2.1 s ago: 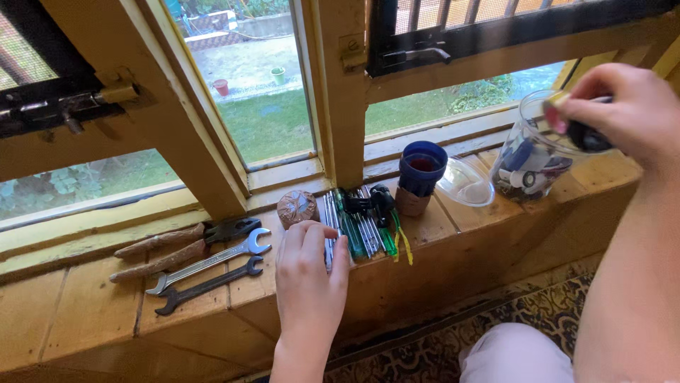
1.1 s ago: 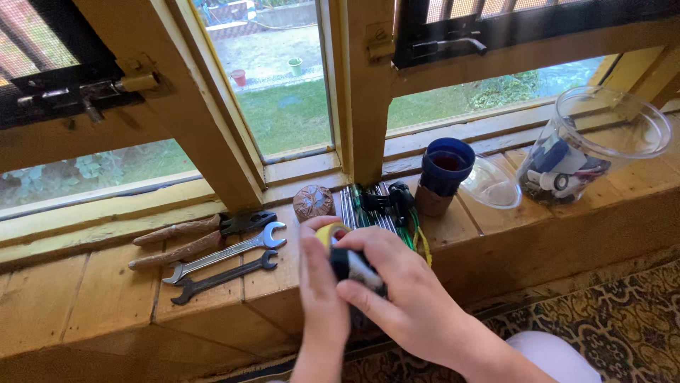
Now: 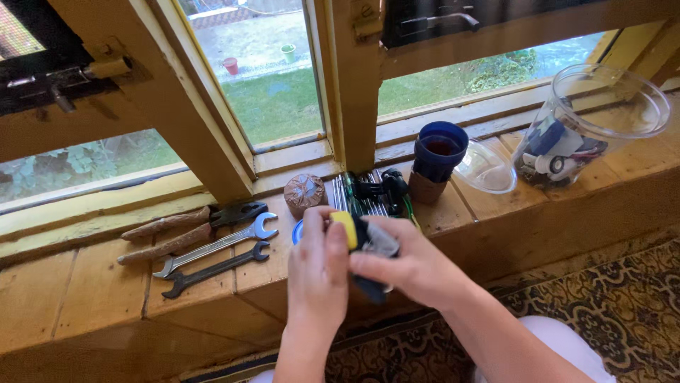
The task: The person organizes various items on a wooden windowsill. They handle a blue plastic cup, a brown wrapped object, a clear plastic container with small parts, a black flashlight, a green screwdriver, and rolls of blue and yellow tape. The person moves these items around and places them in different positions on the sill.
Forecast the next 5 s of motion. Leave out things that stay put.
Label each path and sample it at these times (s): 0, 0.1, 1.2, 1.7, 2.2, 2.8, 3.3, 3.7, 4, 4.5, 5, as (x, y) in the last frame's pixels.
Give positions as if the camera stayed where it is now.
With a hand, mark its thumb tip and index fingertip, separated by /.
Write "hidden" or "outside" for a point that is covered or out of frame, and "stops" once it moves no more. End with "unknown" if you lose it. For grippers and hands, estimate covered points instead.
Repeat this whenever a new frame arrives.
yellow tape roll: (342, 230) (337, 241) (337, 224) (358, 216) (334, 207) (291, 196) (314, 219) (325, 220) (316, 210) (302, 220) (302, 220)
dark cleaning cloth: (372, 255) (364, 260) (387, 218) (360, 191) (349, 219) (434, 189) (654, 110) (635, 123) (624, 119) (534, 224) (424, 236)
blue and white wired sensor with metal bracket: (552, 139) (552, 139) (552, 139) (552, 139) (552, 139) (552, 139) (552, 139) (552, 139) (570, 120) (467, 208) (331, 221)
left hand: (333, 221)/(338, 219) (317, 219)/(336, 225) (330, 217)/(339, 229) (350, 223)/(365, 226) (309, 225)/(327, 210) (303, 215)/(297, 221) (335, 236)/(317, 225) (346, 223)/(325, 209) (351, 224)/(335, 211) (426, 261)/(386, 199) (349, 225)/(327, 204)
right hand: (353, 260)/(347, 239) (348, 278)/(349, 243) (367, 220)/(368, 197) (366, 194)/(349, 184) (340, 240)/(336, 223) (407, 191)/(405, 175) (656, 105)/(635, 94) (573, 125)/(583, 101) (584, 97)/(589, 83) (512, 191)/(482, 178) (399, 240)/(384, 215)

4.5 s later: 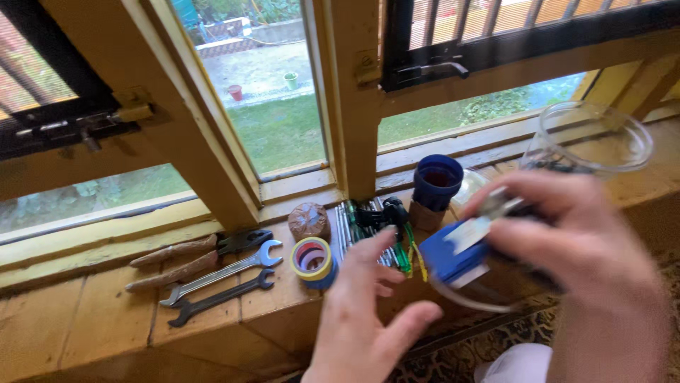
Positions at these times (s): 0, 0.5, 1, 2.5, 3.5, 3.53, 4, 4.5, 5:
dark cleaning cloth: (526, 261) (421, 273) (421, 266) (381, 262) (393, 260) (393, 262) (401, 262) (404, 250) (411, 250)
blue and white wired sensor with metal bracket: (459, 253) (330, 261) (317, 253) (341, 255) (355, 265) (353, 264) (364, 270) (373, 268) (374, 268)
left hand: (425, 298)/(385, 236) (349, 262)/(328, 240) (296, 256)/(324, 230) (364, 270)/(342, 235) (361, 276)/(348, 238) (361, 276)/(347, 238) (361, 281)/(359, 240) (365, 282)/(363, 242) (372, 281)/(360, 248)
right hand: (503, 229)/(476, 215) (397, 277)/(382, 251) (403, 273)/(396, 260) (375, 260)/(372, 241) (373, 258)/(371, 242) (373, 260)/(370, 245) (378, 256)/(376, 242) (384, 250)/(382, 236) (390, 249)/(389, 234)

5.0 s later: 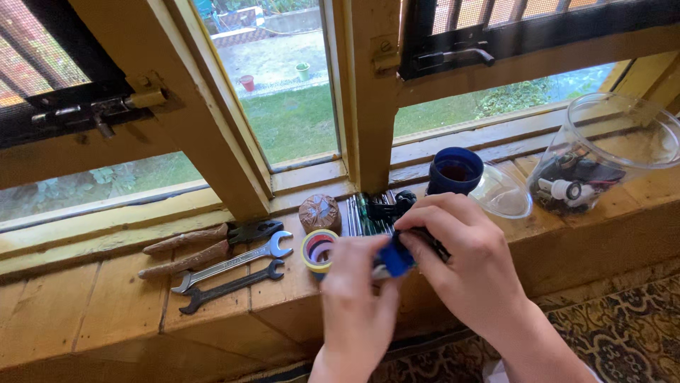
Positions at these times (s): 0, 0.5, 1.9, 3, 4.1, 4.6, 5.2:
dark cleaning cloth: (427, 243) (419, 246) (420, 229) (415, 237) (388, 251) (389, 250) (409, 232)
blue and white wired sensor with metal bracket: (391, 257) (373, 251) (385, 252) (373, 248) (353, 245) (357, 248) (381, 257)
left hand: (386, 273)/(375, 239) (379, 266)/(362, 233) (391, 269)/(375, 229) (384, 264)/(368, 228) (365, 260)/(350, 226) (371, 260)/(355, 227) (394, 265)/(369, 231)
right hand: (406, 240)/(406, 225) (402, 244)/(401, 226) (404, 231)/(402, 217) (396, 239)/(395, 224) (381, 253)/(381, 238) (384, 249)/(383, 234) (392, 239)/(393, 224)

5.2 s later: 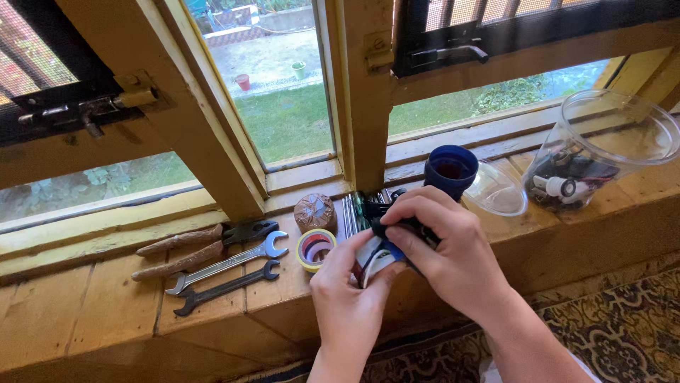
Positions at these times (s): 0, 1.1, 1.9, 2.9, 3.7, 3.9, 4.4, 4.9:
dark cleaning cloth: (406, 231) (434, 231) (426, 233) (419, 228) (405, 240) (408, 242) (439, 233) (399, 250)
blue and white wired sensor with metal bracket: (378, 255) (355, 240) (359, 244) (371, 251) (351, 278) (353, 284) (324, 255) (353, 254)
left hand: (391, 264)/(366, 230) (366, 251)/(349, 224) (366, 251)/(356, 242) (385, 266)/(368, 229) (382, 282)/(353, 263) (381, 290)/(354, 269) (289, 252)/(329, 237) (330, 259)/(351, 231)
right hand: (389, 237)/(390, 222) (411, 217)/(412, 203) (411, 217)/(408, 201) (406, 227)/(404, 195) (390, 239)/(395, 220) (391, 244)/(395, 223) (441, 213)/(425, 202) (385, 250)/(380, 230)

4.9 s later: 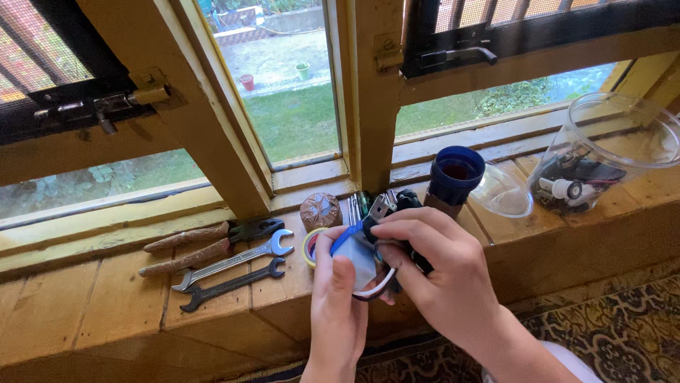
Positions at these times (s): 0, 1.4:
dark cleaning cloth: (402, 249) (427, 225)
blue and white wired sensor with metal bracket: (356, 253) (386, 201)
left hand: (333, 257)/(354, 230) (279, 248)/(289, 231)
right hand: (387, 249)/(383, 229) (402, 221)/(400, 188)

